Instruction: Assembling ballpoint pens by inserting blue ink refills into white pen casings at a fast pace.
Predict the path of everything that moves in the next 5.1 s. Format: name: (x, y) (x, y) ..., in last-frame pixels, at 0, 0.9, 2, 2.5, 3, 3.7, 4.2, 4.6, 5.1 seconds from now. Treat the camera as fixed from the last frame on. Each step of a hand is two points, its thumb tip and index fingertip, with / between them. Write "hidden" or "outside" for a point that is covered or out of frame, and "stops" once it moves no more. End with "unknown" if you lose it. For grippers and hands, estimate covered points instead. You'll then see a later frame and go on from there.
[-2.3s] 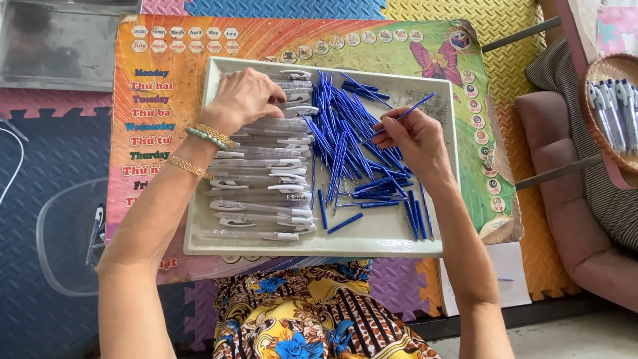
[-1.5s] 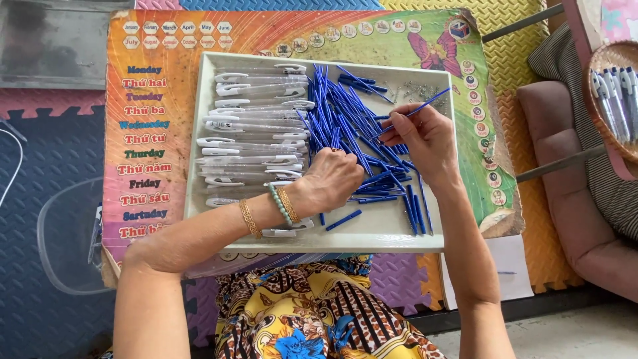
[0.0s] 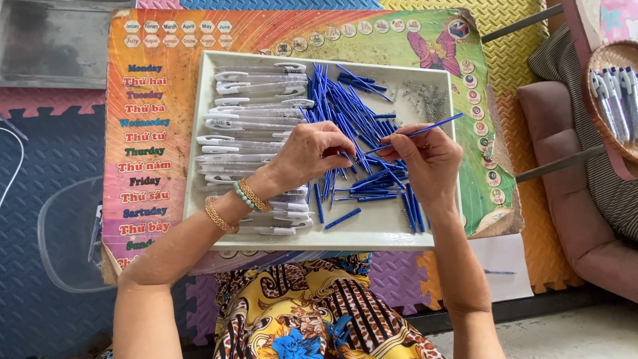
white and clear pen casing: (267, 67) (267, 67) (313, 94) (324, 109) (325, 107) (323, 111) (339, 129) (350, 124) (330, 125)
thin blue ink refill: (415, 133) (397, 146) (440, 91) (433, 83) (375, 70) (332, 103) hidden hidden hidden
blue pen plunger: (343, 218) (343, 218) (343, 218) (343, 218) (343, 218) (348, 213) (403, 73) (423, 63) (413, 88)
small metal spring: (354, 162) (358, 158) (378, 94) (373, 96) hidden hidden hidden hidden hidden
left hand: (348, 162)/(357, 152) (350, 150)/(351, 133) (327, 96)/(333, 85) (337, 111)/(346, 97) (338, 112)/(346, 91) (334, 116)/(342, 93) (355, 131)/(366, 109) (363, 128)/(376, 105) (337, 137)/(350, 113)
right hand: (397, 139)/(395, 134) (375, 150)/(373, 147) (414, 87)/(411, 86) (404, 84)/(404, 80) (361, 108)/(371, 61) (357, 219)/(347, 209) (382, 97)/(376, 76) (397, 84)/(397, 76) (406, 101)/(414, 82)

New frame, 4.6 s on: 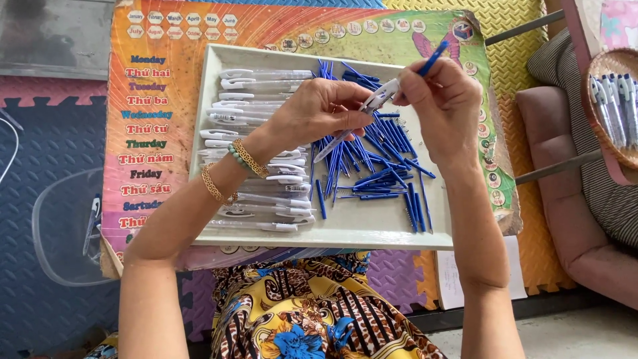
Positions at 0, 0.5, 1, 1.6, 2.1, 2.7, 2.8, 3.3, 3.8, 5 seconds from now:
white and clear pen casing: (356, 121) (336, 122) (313, 116) (312, 120) (318, 126) (323, 123) (323, 123) (324, 123) (325, 114) (262, 144)
blue pen plunger: (430, 62) (419, 87) (395, 84) (375, 112) (377, 108) (375, 110) (375, 110) (374, 105) (366, 94) (290, 126)
left hand: (367, 125)/(381, 103) (341, 134)/(354, 111) (324, 124)/(336, 101) (323, 128)/(335, 106) (328, 135)/(339, 111) (333, 132)/(342, 109) (333, 132)/(342, 108) (333, 131)/(342, 107) (334, 121)/(341, 100) (264, 146)/(278, 128)
right hand: (403, 82)/(403, 75) (411, 100)/(419, 81) (401, 103)/(401, 81) (392, 108)/(381, 103) (397, 99)/(394, 93) (385, 101)/(381, 102) (386, 101)/(382, 102) (389, 100)/(389, 87) (392, 106)/(381, 78) (301, 145)/(293, 114)

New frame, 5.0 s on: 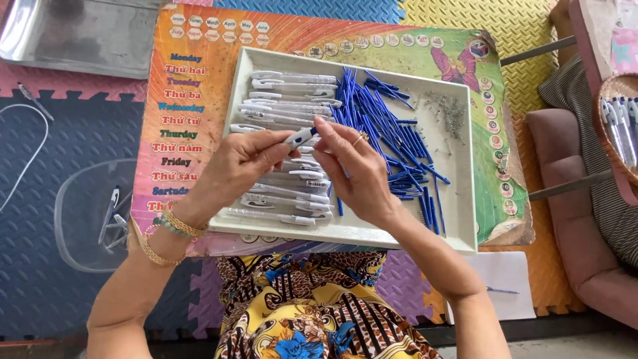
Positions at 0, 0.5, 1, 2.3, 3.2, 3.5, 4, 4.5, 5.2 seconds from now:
white and clear pen casing: (284, 147) (102, 139) hidden hidden hidden hidden hidden hidden hidden
thin blue ink refill: hidden hidden hidden (506, 120) (462, 119) (454, 123) (451, 124) (449, 123) (450, 89)
white and clear pen casing: (293, 78) (293, 78) (293, 78) (293, 78) (293, 78) (293, 78) (292, 82) (276, 88) (334, 106)
small metal spring: hidden hidden hidden (419, 108) (414, 119) (410, 123) (407, 125) (406, 126) (385, 91)
left hand: (285, 149)/(299, 133) (108, 153)/(102, 129) (98, 211)/(71, 198) (419, 109)/(422, 108) (365, 74)/(365, 72) (279, 85)/(282, 79) (269, 98)/(277, 84) (260, 96)/(260, 82) (353, 118)/(369, 91)
right hand: (320, 150)/(315, 120) (404, 112)/(405, 88) (408, 104)/(403, 98) (498, 115)/(501, 114) (450, 119)/(456, 115) (445, 123)/(451, 119) (440, 126)/(447, 120) (445, 122)/(446, 120) (414, 91)/(429, 80)

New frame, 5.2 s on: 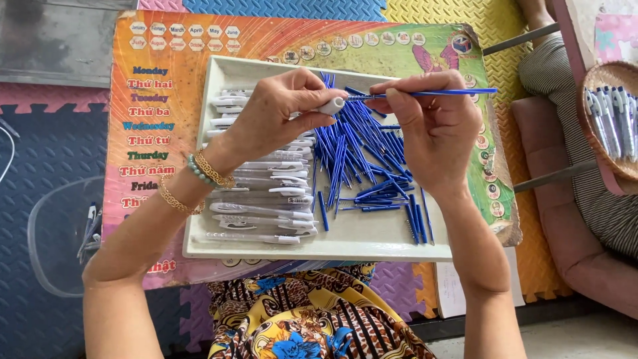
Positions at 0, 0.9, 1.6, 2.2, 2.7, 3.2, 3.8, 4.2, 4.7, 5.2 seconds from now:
thin blue ink refill: (424, 94) (331, 118) hidden hidden hidden hidden hidden hidden hidden hidden
white and clear pen casing: (311, 113) (329, 119) (330, 113) (325, 115) (329, 121) (336, 121) (337, 122) (342, 121) (346, 114) (7, 134)
blue pen plunger: hidden hidden (406, 98) (382, 109) (370, 133) (418, 90) (406, 101) (397, 106) (383, 98) (0, 80)
left hand: (331, 124)/(345, 96) (342, 117)/(354, 81) (341, 106)/(354, 87) (361, 125)/(365, 115) (361, 132)/(368, 124) (358, 123)/(377, 99) (358, 131)/(372, 106) (362, 130)/(374, 110) (364, 121)/(374, 103) (10, 198)/(29, 145)
right hand: (388, 97)/(403, 85) (376, 104)/(377, 80) (392, 106)/(395, 101) (417, 100)/(400, 93) (372, 143)/(368, 127) (422, 94)/(419, 83) (411, 100)/(406, 87) (395, 106)/(392, 98) (387, 113)/(391, 85) (383, 119)/(382, 105)

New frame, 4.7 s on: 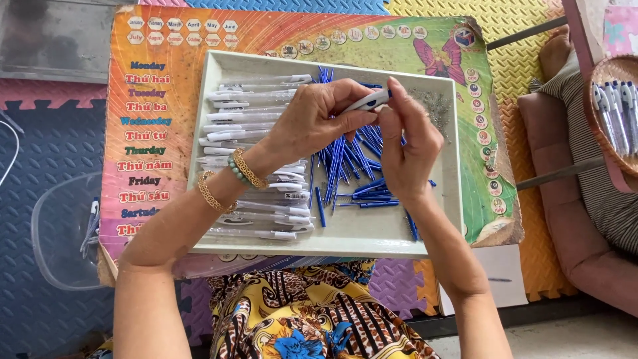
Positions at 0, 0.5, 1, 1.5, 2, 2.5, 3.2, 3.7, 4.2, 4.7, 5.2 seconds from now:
white and clear pen casing: (349, 110) (12, 126) hidden hidden hidden hidden hidden hidden hidden hidden hidden
blue pen plunger: (387, 94) (6, 72) hidden hidden hidden hidden hidden hidden hidden hidden hidden
thin blue ink refill: hidden hidden hidden (418, 128) (465, 121) (472, 112) (442, 110) (441, 100) (452, 96) (404, 87) hidden
white and clear pen casing: (266, 80) (266, 80) (266, 80) (266, 80) (266, 80) (266, 80) (266, 80) (299, 75) (338, 97) (353, 98) (350, 96)
blue pen plunger: (366, 85) (366, 85) (366, 85) (366, 85) (366, 85) (366, 85) (366, 85) (366, 85) (366, 85) (366, 85) (383, 83)
small metal spring: hidden hidden hidden hidden hidden (411, 106) (397, 116) (394, 104) (397, 95) hidden hidden
left hand: (367, 118)/(378, 99) (15, 189)/(34, 137) (69, 200)/(39, 180) (329, 84)/(337, 73) (399, 85)/(400, 88) (410, 105)/(413, 106) (272, 74)/(276, 63) (288, 78)/(296, 72) (325, 99)/(336, 93) (347, 104)/(361, 94) (345, 102)/(362, 80)
right hand: (390, 110)/(395, 81) (387, 116)/(387, 102) (378, 115)/(376, 95) (417, 134)/(415, 135) (462, 124)/(468, 119) (473, 111)/(483, 109) (443, 112)/(455, 109) (435, 103)/(447, 100) (447, 97)/(456, 87) (407, 87)/(419, 56) (380, 96)/(382, 88)

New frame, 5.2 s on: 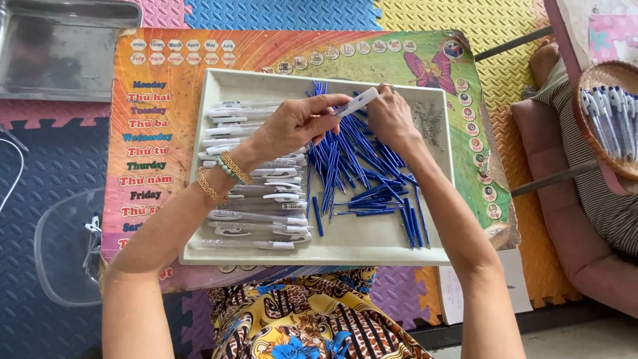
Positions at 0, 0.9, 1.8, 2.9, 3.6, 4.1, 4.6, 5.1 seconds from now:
white and clear pen casing: (338, 113) (334, 120) (335, 129) (300, 182) (299, 182) (300, 179) (298, 176) (291, 178)
blue pen plunger: (373, 96) (405, 95) (399, 112) (364, 162) (360, 163) (362, 155) (367, 153) (358, 154)
left hand: (333, 118)/(348, 97) (331, 123)/(348, 105) (334, 133)/(352, 112) (300, 192)/(316, 169) (299, 191)/(314, 169) (298, 190)/(314, 167) (299, 185)/(313, 163) (293, 184)/(308, 165)
right hand: (371, 109)/(372, 102) (428, 89)/(416, 80) (404, 112)/(395, 102) (374, 164)/(370, 151) (364, 163)/(360, 151) (380, 147)/(383, 142) (404, 139)/(399, 142) (391, 144)/(387, 142)

